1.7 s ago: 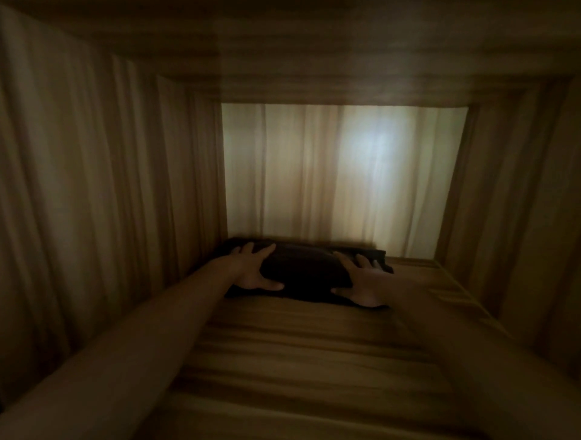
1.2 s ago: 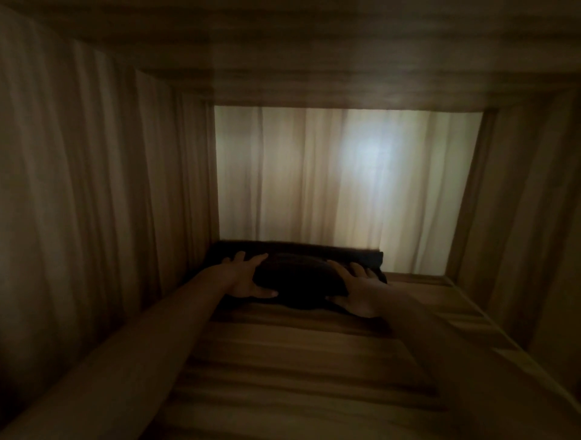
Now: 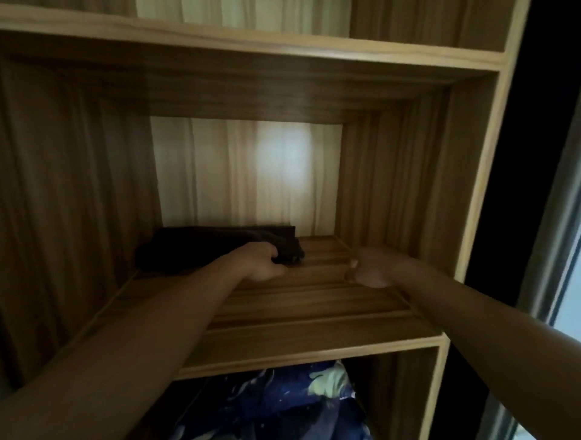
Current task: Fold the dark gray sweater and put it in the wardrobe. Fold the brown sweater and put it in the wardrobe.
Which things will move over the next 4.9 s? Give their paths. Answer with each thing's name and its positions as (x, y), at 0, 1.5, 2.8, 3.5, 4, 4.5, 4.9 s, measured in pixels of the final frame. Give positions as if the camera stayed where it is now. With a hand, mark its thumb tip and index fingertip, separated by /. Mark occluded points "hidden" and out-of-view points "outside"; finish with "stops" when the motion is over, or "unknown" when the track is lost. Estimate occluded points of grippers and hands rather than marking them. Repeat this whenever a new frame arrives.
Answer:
left hand: (287, 267)/(275, 251) outside outside unknown

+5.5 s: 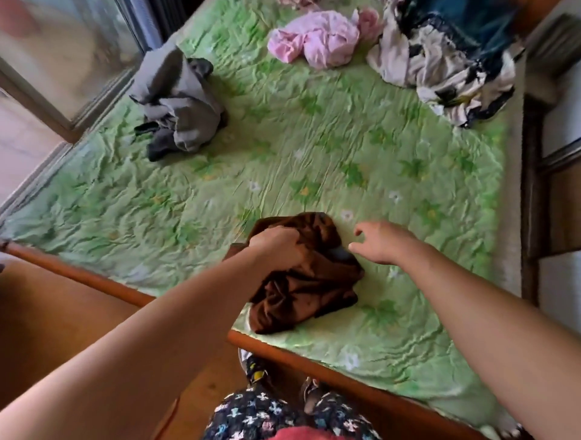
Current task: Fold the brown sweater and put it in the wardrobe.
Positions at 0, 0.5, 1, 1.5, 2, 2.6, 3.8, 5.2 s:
brown sweater with gray trim: (301, 277) (300, 277) (305, 270) (353, 210) outside outside (513, 95) (485, 3)
left hand: (307, 250)/(295, 250) (314, 243)/(314, 237) (302, 250)/(305, 239) (358, 158)/(354, 129) (522, 65)/outside outside outside outside
right hand: (348, 245)/(356, 236) (347, 260)/(345, 257) (348, 245)/(348, 244) (431, 82)/(413, 65) unknown

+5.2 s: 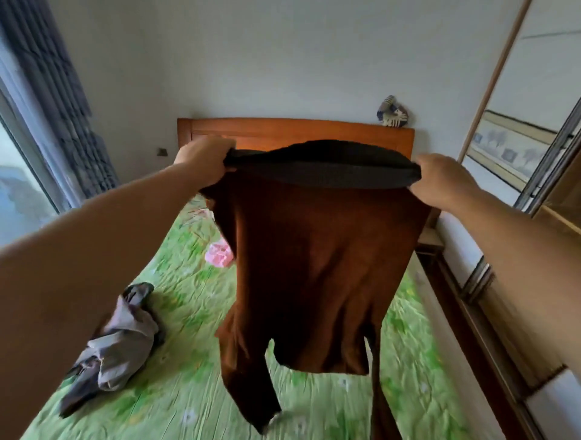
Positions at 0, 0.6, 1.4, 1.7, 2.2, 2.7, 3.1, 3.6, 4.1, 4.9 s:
brown sweater with gray trim: (313, 268) (311, 308) (296, 438) outside outside (282, 417) (280, 422) (267, 418) (272, 405) (283, 408)
left hand: (233, 169)/(228, 160) (225, 293)/(230, 290) outside outside outside (230, 381)/(226, 371) (223, 372)/(224, 366) (211, 374)/(206, 354) (203, 366)/(207, 349) (228, 359)/(219, 350)
right hand: (409, 182)/(413, 176) (400, 296)/(387, 282) outside outside outside (274, 377)/(277, 363) (250, 373)/(255, 364) (223, 355)/(220, 339) (250, 342)/(252, 337) (272, 340)/(278, 327)

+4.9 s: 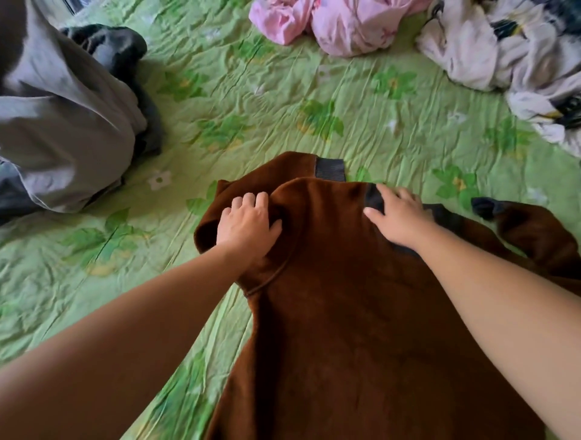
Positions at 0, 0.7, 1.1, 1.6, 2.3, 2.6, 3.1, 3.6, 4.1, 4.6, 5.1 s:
brown sweater with gray trim: (363, 322) (379, 322) (373, 332) (380, 351) (396, 383) (397, 406) (384, 389) (384, 417) (384, 373) stops
left hand: (279, 219)/(263, 200) (313, 192)/(304, 183) (274, 199)/(266, 177) (242, 134)/(258, 124) (325, 434)/(288, 394) outside outside (267, 333)/(251, 295) (258, 288)/(261, 270) (290, 292)/(284, 249) (305, 316)/(324, 269)
right hand: (368, 208)/(380, 187) (513, 256)/(529, 255) (375, 274)/(389, 235) (374, 234)/(374, 226) outside outside outside (341, 352)/(354, 328) (321, 216)/(334, 210) (297, 238)/(301, 208) (392, 279)/(394, 255)

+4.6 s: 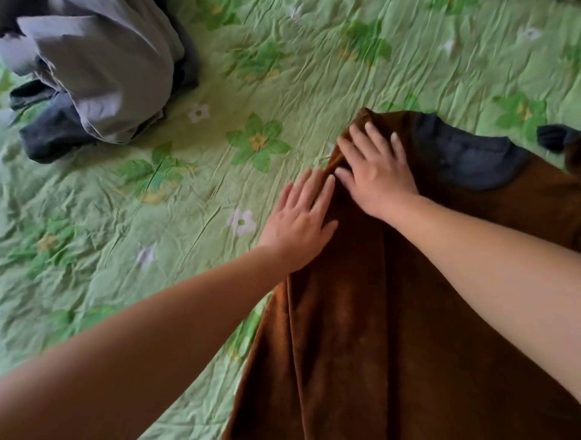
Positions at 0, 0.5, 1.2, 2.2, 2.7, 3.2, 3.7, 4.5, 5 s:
brown sweater with gray trim: (418, 304) (418, 304) (399, 315) (426, 320) (412, 333) (413, 327) (401, 319) (385, 337) (405, 322)
left hand: (332, 220)/(326, 178) (346, 244)/(367, 198) (546, 304)/(577, 268) (548, 253)/(555, 240) unknown
right hand: (339, 168)/(343, 139) (440, 210)/(442, 186) outside outside (570, 321)/(579, 279) (492, 405)/(523, 377) outside (574, 364)/(561, 351) (579, 319)/(562, 309)

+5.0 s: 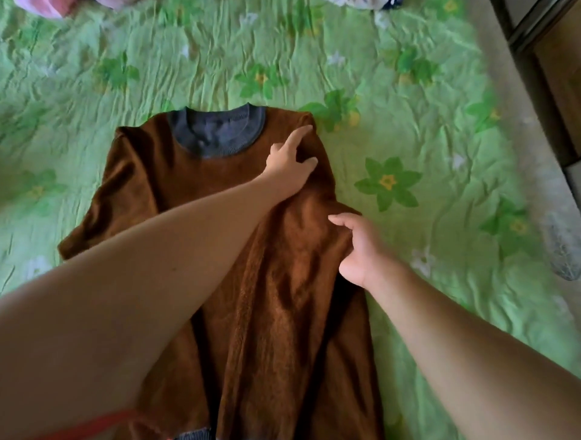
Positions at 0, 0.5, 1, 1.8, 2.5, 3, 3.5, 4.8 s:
brown sweater with gray trim: (241, 286) (241, 275) (240, 267) (240, 267) (240, 267) (239, 277) (233, 230) (251, 276)
left hand: (313, 160)/(312, 129) (307, 151)/(305, 122) (189, 177)/(159, 150) (154, 169)/(128, 150) (198, 420)/(187, 366) outside (82, 259)/(92, 202) (173, 309)/(170, 278)
right hand: (323, 219)/(318, 216) (347, 200)/(337, 214) (273, 190)/(290, 151) (271, 160)/(286, 135) outside/(237, 399) outside (243, 236)/(239, 210) (281, 295)/(290, 274)

